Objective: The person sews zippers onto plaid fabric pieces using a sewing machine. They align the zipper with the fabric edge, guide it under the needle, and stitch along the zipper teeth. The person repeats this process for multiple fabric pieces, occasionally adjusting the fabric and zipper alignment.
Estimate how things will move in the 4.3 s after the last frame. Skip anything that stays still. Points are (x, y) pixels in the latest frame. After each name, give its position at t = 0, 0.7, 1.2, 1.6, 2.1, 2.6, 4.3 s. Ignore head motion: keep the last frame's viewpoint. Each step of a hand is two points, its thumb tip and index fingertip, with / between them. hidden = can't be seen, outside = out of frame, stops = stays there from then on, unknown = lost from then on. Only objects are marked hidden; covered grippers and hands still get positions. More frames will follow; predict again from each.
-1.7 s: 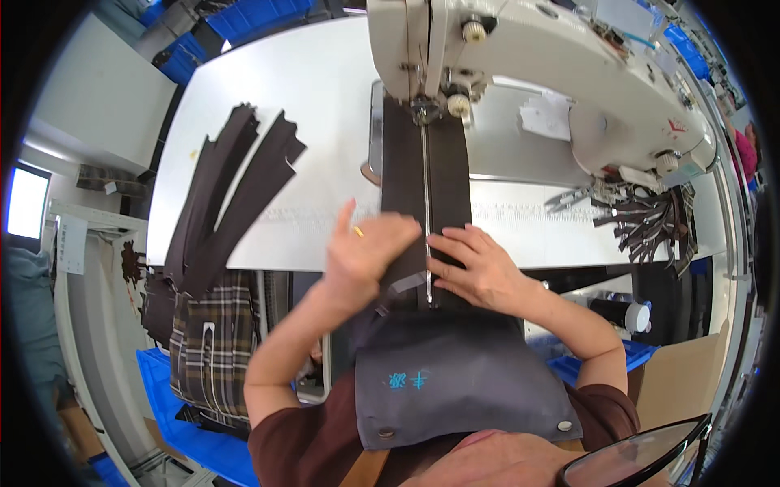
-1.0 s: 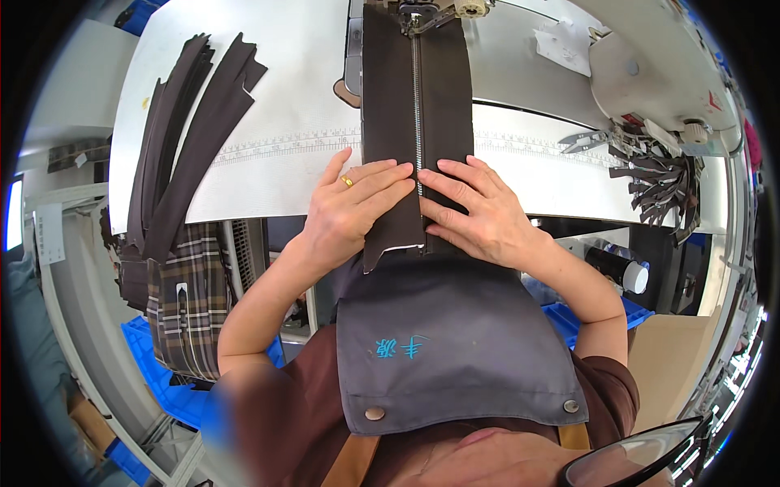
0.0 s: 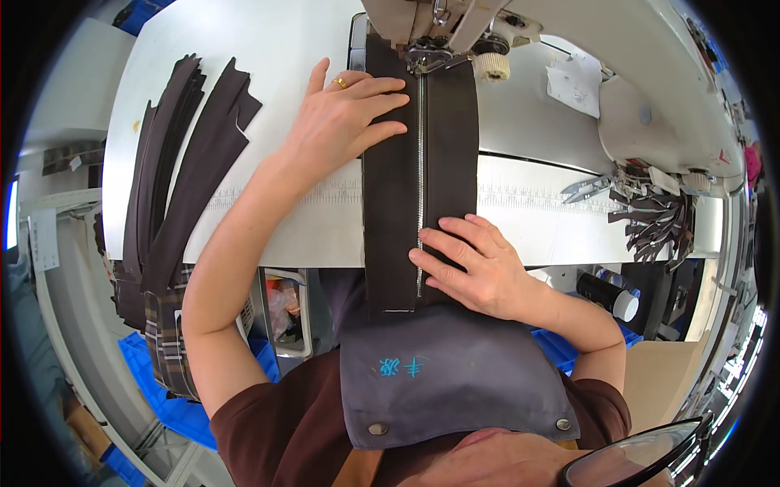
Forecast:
dark brown and plaid zipper panel: (422, 164) (421, 151) (420, 142) (419, 147) (374, 107) (377, 106) (418, 138)
metal thread snips: (587, 189) (587, 189) (587, 189) (588, 190) (588, 191) (503, 192) (591, 135)
left hand: (394, 127)/(399, 97) (388, 125)/(400, 100) (390, 119)/(400, 94) (390, 116)/(401, 91) (338, 191)/(335, 163) (406, 100)/(394, 86) (366, 211)/(364, 185)
right hand: (436, 281)/(417, 255) (435, 268)/(419, 236) (432, 269)/(412, 238) (462, 66)/(442, 77) (592, 200)/(589, 177) (491, 203)/(484, 178) (449, 157)/(446, 120)

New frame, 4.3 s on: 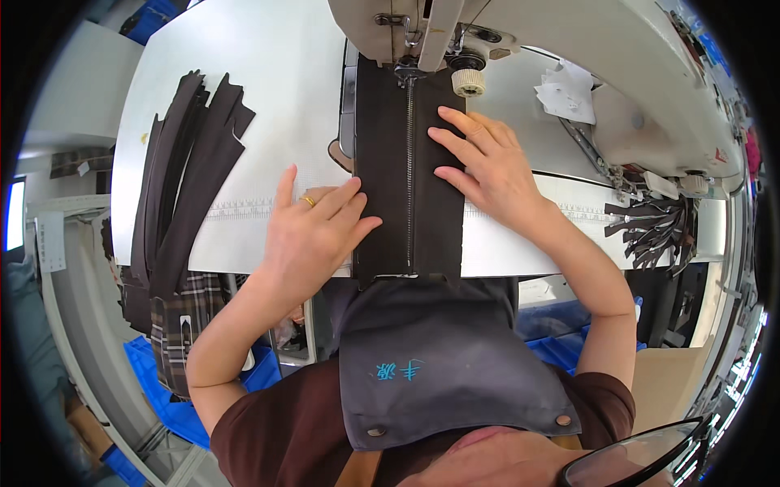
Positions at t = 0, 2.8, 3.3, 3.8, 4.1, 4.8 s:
dark brown and plaid zipper panel: (411, 152) (407, 161) (414, 162) (415, 158) (415, 170) (415, 162)
left hand: (362, 222)/(360, 198) (390, 147)/(395, 108) (391, 161)/(385, 104) (377, 154)/(376, 104) (418, 96)/(407, 61) (398, 68)/(391, 53)
right hand: (442, 169)/(438, 133) (658, 163)/(665, 143) (423, 169)/(419, 114) (451, 161)/(452, 127) (414, 172)/(412, 130) (400, 168)/(402, 109)

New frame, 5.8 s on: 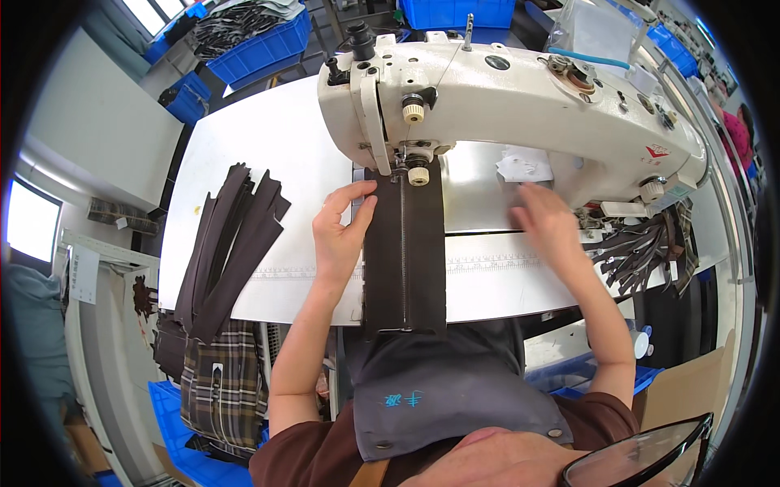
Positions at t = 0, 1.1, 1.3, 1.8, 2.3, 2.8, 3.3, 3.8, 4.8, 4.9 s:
dark brown and plaid zipper panel: (405, 231) (405, 236) (405, 235) (407, 239) (406, 241) (403, 245) (403, 243) (402, 243) (390, 225) (366, 203)
metal thread snips: hidden (423, 211) (414, 203) (416, 183) (404, 207) (407, 195) (413, 191) (411, 189) (513, 189) (513, 189)
left hand: (372, 200)/(371, 184) (375, 208)/(377, 191) (372, 207)/(374, 190) (383, 220)/(382, 196) (372, 215)/(377, 202) (397, 205)/(388, 189) (387, 192)/(386, 189) (384, 195)/(387, 192) (328, 143)/(329, 138) (304, 140)/(307, 136)
right hand: (517, 214)/(520, 189) (422, 223)/(430, 206) (411, 213)/(420, 199) (422, 189)/(429, 181) (411, 210)/(413, 198) (408, 203)/(421, 198) (418, 199)/(426, 185) (417, 195)/(425, 186) (414, 232)/(408, 197) (413, 240)/(403, 207)

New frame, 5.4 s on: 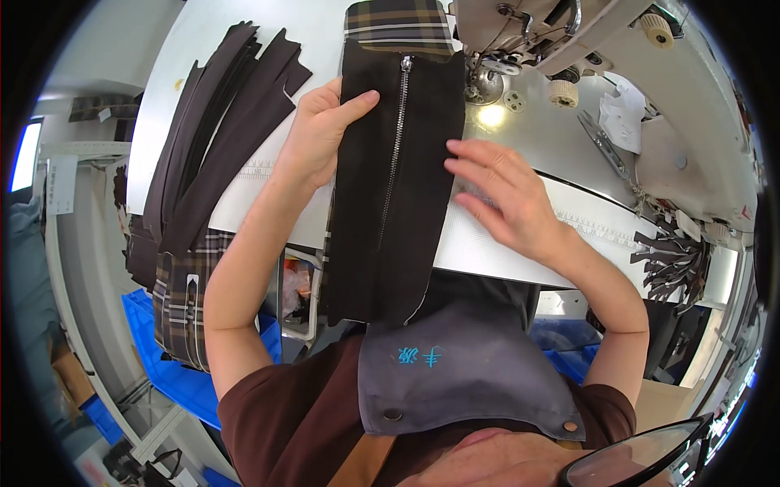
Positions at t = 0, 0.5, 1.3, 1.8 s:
dark brown and plaid zipper panel: (395, 170) (405, 168) (389, 179) (432, 174)
left hand: (373, 92)/(384, 82) (387, 105)/(395, 106) (392, 83)/(397, 75) (350, 147)/(350, 112)
right hand: (463, 199)/(453, 169) (427, 152)/(420, 125) (409, 173)/(406, 151) (442, 182)/(432, 146)

